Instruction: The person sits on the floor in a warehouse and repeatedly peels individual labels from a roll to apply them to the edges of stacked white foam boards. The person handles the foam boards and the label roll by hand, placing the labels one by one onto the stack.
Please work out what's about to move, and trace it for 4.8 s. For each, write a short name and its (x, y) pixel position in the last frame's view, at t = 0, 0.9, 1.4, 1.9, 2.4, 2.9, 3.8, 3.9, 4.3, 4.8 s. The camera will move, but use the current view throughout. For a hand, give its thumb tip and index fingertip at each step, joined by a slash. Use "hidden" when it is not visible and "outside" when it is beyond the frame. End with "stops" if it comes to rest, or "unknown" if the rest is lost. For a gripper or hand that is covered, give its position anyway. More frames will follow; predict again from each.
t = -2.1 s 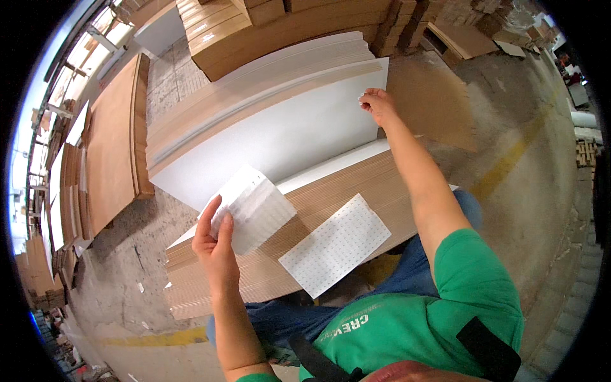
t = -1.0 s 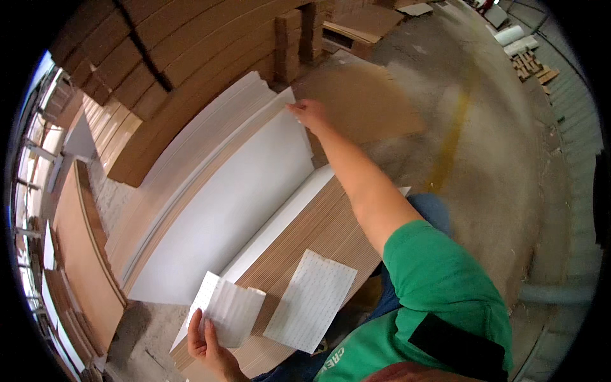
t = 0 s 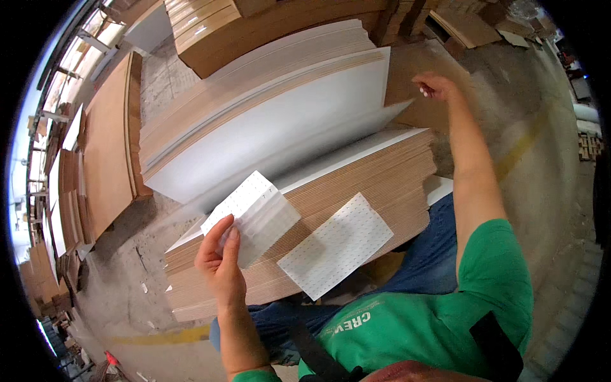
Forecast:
translucent sticker sheet: (254, 218) (260, 214) (252, 227) (267, 218) (252, 222) (256, 227) (263, 232) (266, 233) (256, 246) (264, 231)
white-faced board: hidden hidden hidden hidden (269, 127) (294, 121) hidden hidden hidden hidden
left hand: (234, 234)/(228, 218) (238, 233)/(231, 218) (244, 232)/(243, 216) (232, 231)/(226, 216) (228, 241)/(223, 226) (226, 236)/(222, 219) (229, 240)/(222, 222) (230, 241)/(223, 223) (217, 252)/(209, 234) (232, 244)/(217, 220)
right hand: (414, 81)/(417, 83) (375, 60)/(378, 64) (394, 60)/(395, 66) (386, 69)/(382, 62) (357, 75)/(364, 69) (376, 63)/(381, 66) (391, 124)/(394, 114) (353, 181)/(349, 153) (326, 258)/(306, 258) (338, 270)/(311, 251)

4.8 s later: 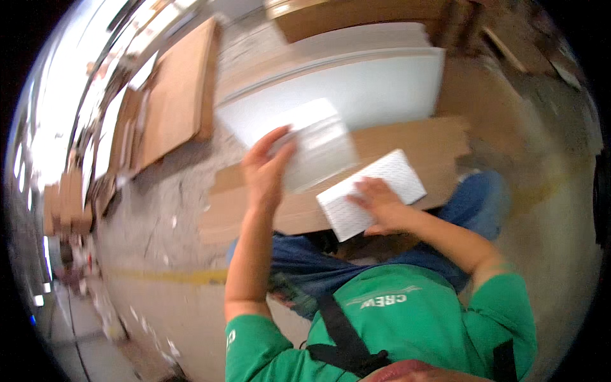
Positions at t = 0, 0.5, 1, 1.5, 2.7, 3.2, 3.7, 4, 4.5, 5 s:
translucent sticker sheet: (315, 145) (311, 158) (318, 166) (318, 159) (319, 164) (313, 157) (313, 158) (312, 159) (312, 157) (329, 168)
white-faced board: hidden hidden hidden hidden (343, 92) (344, 100) (347, 116) hidden hidden hidden
white-faced board: hidden hidden hidden hidden hidden (340, 57) (340, 57) (338, 57) (388, 83) hidden
left hand: (287, 147)/(280, 130) (306, 158)/(304, 144) (309, 159)/(309, 146) (303, 156)/(301, 146) (300, 161)/(297, 151) (296, 160)/(293, 150) (297, 161)/(293, 152) (297, 164)/(294, 155) (284, 161)/(283, 148) (312, 167)/(305, 149)
right hand: (367, 223)/(347, 195) (347, 140)/(344, 131) (350, 149)/(344, 142) (404, 71)/(403, 73) (431, 61)/(436, 69) (441, 75)/(446, 78) (418, 67)/(424, 63) (429, 61)/(435, 66) (435, 72)/(440, 78) (368, 140)/(359, 115)

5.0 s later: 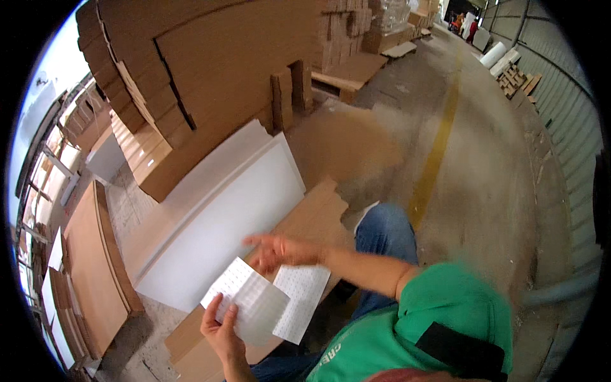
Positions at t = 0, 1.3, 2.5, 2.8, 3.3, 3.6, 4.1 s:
translucent sticker sheet: (248, 301) (240, 296) (262, 310) (267, 304) (277, 297) (273, 284) (247, 282)
left hand: (235, 307)/(221, 295) (244, 316)/(232, 305) (245, 311)/(243, 306) (246, 311)/(243, 302) (248, 308)/(246, 301) (251, 293)/(249, 286) (227, 281)/(222, 274)
right hand: (263, 263)/(246, 244) (255, 308)/(239, 291) (268, 288)/(265, 286) (277, 282)/(276, 282) (312, 239)/(307, 234) (400, 100)/(398, 93) (117, 357)/(91, 370)

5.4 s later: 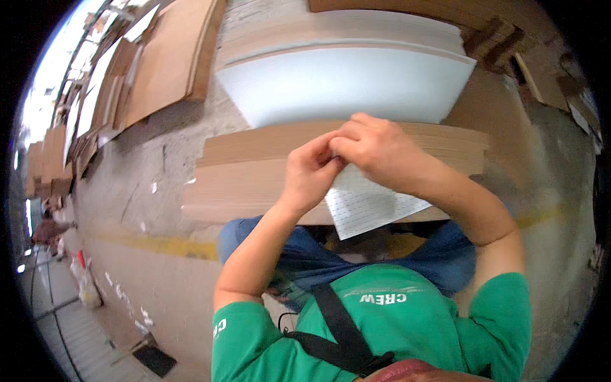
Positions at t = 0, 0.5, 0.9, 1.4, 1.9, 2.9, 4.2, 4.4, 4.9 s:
translucent sticker sheet: (351, 181) (380, 136) (354, 152) (354, 155) (355, 152) (356, 152) stops
white-faced board: (346, 88) (346, 88) (346, 88) (346, 88) (361, 86) (380, 102) hidden hidden hidden
left hand: (347, 156)/(344, 136) (337, 153)/(336, 132) (320, 150)/(315, 130) (320, 156)/(315, 135) (320, 153)/(315, 133) (322, 152)/(318, 133) stops
right hand: (349, 155)/(347, 149) (346, 153)/(348, 147) (446, 73)/(446, 73) (456, 71)/(460, 76) (465, 71)/(468, 80) (461, 68)/(466, 76) (462, 72)/(467, 73) (451, 71)/(457, 68) (459, 67)/(464, 74)

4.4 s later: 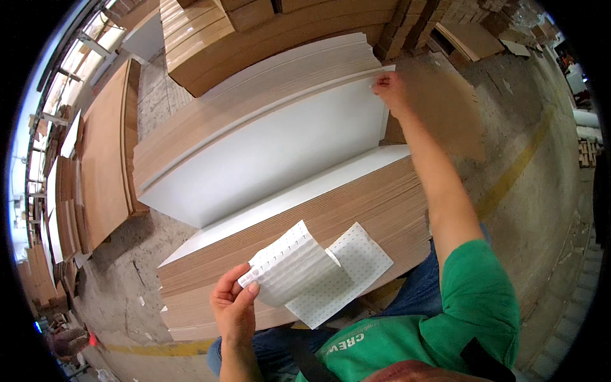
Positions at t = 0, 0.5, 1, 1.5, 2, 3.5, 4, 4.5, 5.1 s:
translucent sticker sheet: (290, 265) (290, 265) (288, 265) (284, 264) (269, 277) (278, 271) (283, 274) stops
left hand: (253, 286)/(244, 265) (255, 288)/(244, 266) (253, 290)/(243, 269) (251, 288)/(233, 267) (252, 278)/(240, 256) (253, 281)/(245, 255) (259, 277)/(255, 253) (266, 271)/(261, 244) (263, 280)/(258, 255)
right hand: (373, 86)/(379, 80) (381, 77)/(389, 82) (380, 79)/(383, 86) (382, 74)/(388, 81) (332, 132)/(327, 123) (365, 89)/(371, 87) (383, 75)/(387, 77) (391, 68)/(396, 66) (375, 81)/(375, 75)

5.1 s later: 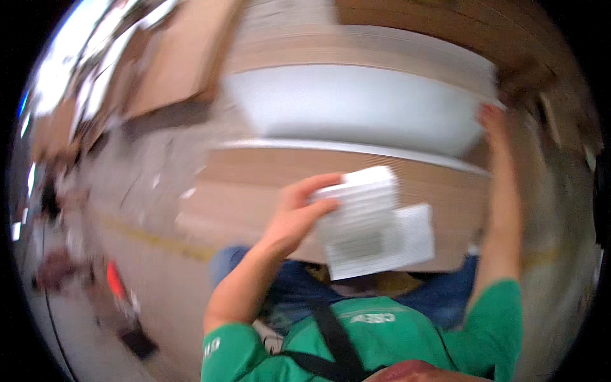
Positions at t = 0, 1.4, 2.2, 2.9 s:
white-faced board: hidden (384, 111) (390, 141) hidden
right hand: (481, 109)/(483, 104) (494, 113)/(496, 119) (475, 109)/(482, 107) (484, 120)/(483, 125)

